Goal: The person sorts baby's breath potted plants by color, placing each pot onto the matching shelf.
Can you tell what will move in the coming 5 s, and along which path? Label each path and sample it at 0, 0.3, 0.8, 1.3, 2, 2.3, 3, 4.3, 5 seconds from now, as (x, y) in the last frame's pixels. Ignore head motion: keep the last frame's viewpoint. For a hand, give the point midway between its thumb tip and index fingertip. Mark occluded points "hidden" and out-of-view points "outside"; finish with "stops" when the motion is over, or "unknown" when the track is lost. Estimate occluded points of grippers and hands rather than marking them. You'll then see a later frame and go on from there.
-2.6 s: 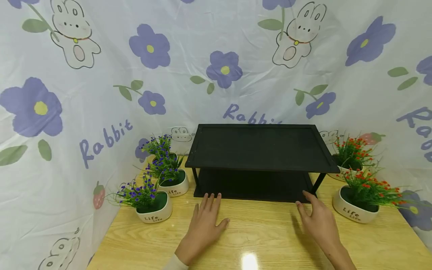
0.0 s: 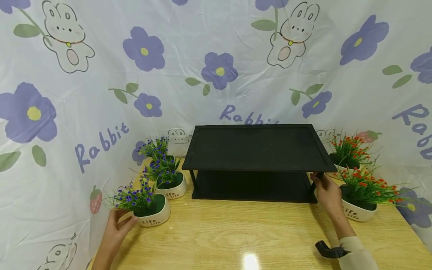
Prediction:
white pot with purple flowers: (151, 209) (150, 209) (150, 209) (151, 208) (152, 209) (153, 209) (164, 208) (211, 203) (236, 202)
left hand: (129, 208) (136, 206) (142, 208) (145, 207) (147, 210) (148, 210) (158, 208) (205, 202) (229, 201)

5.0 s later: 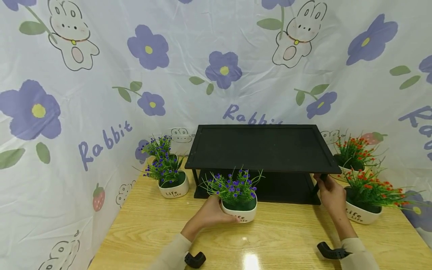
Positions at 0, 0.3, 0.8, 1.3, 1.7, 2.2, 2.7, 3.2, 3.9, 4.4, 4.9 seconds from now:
white pot with purple flowers: (239, 202) (248, 204) (264, 204) (275, 204) (280, 202) (281, 197) (282, 194) (282, 189) (282, 179) (284, 178) (291, 178)
left hand: (232, 201) (241, 201) (256, 203) (266, 201) (270, 200) (272, 196) (272, 190) (273, 184) (271, 170) (275, 169) (279, 172)

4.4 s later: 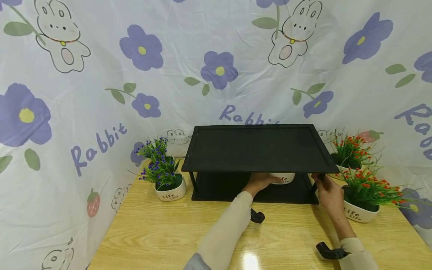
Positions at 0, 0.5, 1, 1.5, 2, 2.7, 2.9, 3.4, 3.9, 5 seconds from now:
left hand: (272, 169) (277, 172) (278, 170) (278, 170) (272, 169) (262, 168) (259, 170) (248, 170) (240, 174) (205, 183)

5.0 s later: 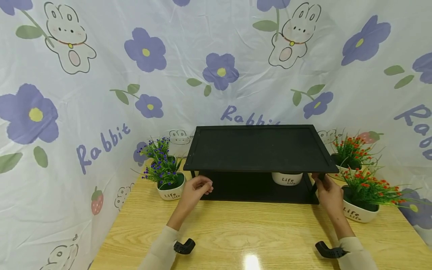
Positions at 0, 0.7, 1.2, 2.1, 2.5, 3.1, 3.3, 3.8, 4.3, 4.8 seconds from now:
white pot with purple flowers: (170, 184) (170, 184) (170, 184) (171, 184) (171, 185) (171, 185) (171, 185) (171, 186) (169, 187) (161, 184)
left hand: (206, 182) (177, 191) (156, 189) (160, 184) (163, 184) (165, 185) (166, 185) (167, 186) (164, 187) (158, 186)

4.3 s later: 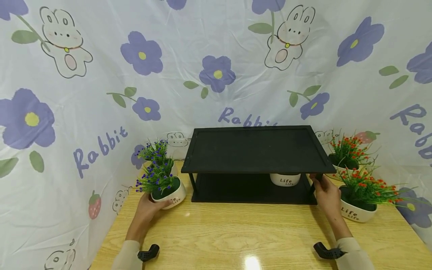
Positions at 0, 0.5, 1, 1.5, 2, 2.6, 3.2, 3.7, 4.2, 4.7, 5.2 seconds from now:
white pot with purple flowers: (167, 189) (159, 187) (163, 186) (176, 191) (196, 194) (219, 196) (241, 197) (254, 206) (254, 202) (254, 193) (252, 184)
left hand: (162, 189) (156, 188) (159, 188) (171, 192) (189, 193) (212, 194) (233, 196) (247, 206) (247, 200) (246, 189) (240, 176)

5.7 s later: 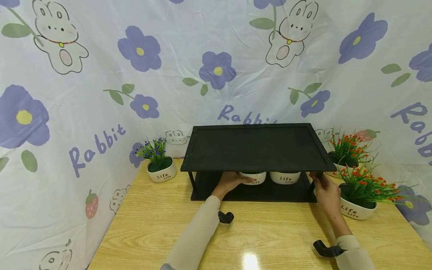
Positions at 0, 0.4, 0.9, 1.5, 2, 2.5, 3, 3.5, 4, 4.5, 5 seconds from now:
left hand: (242, 169) (245, 169) (246, 169) (245, 168) (239, 166) (225, 164) (218, 168) (208, 177) (192, 180) (173, 176) (154, 170)

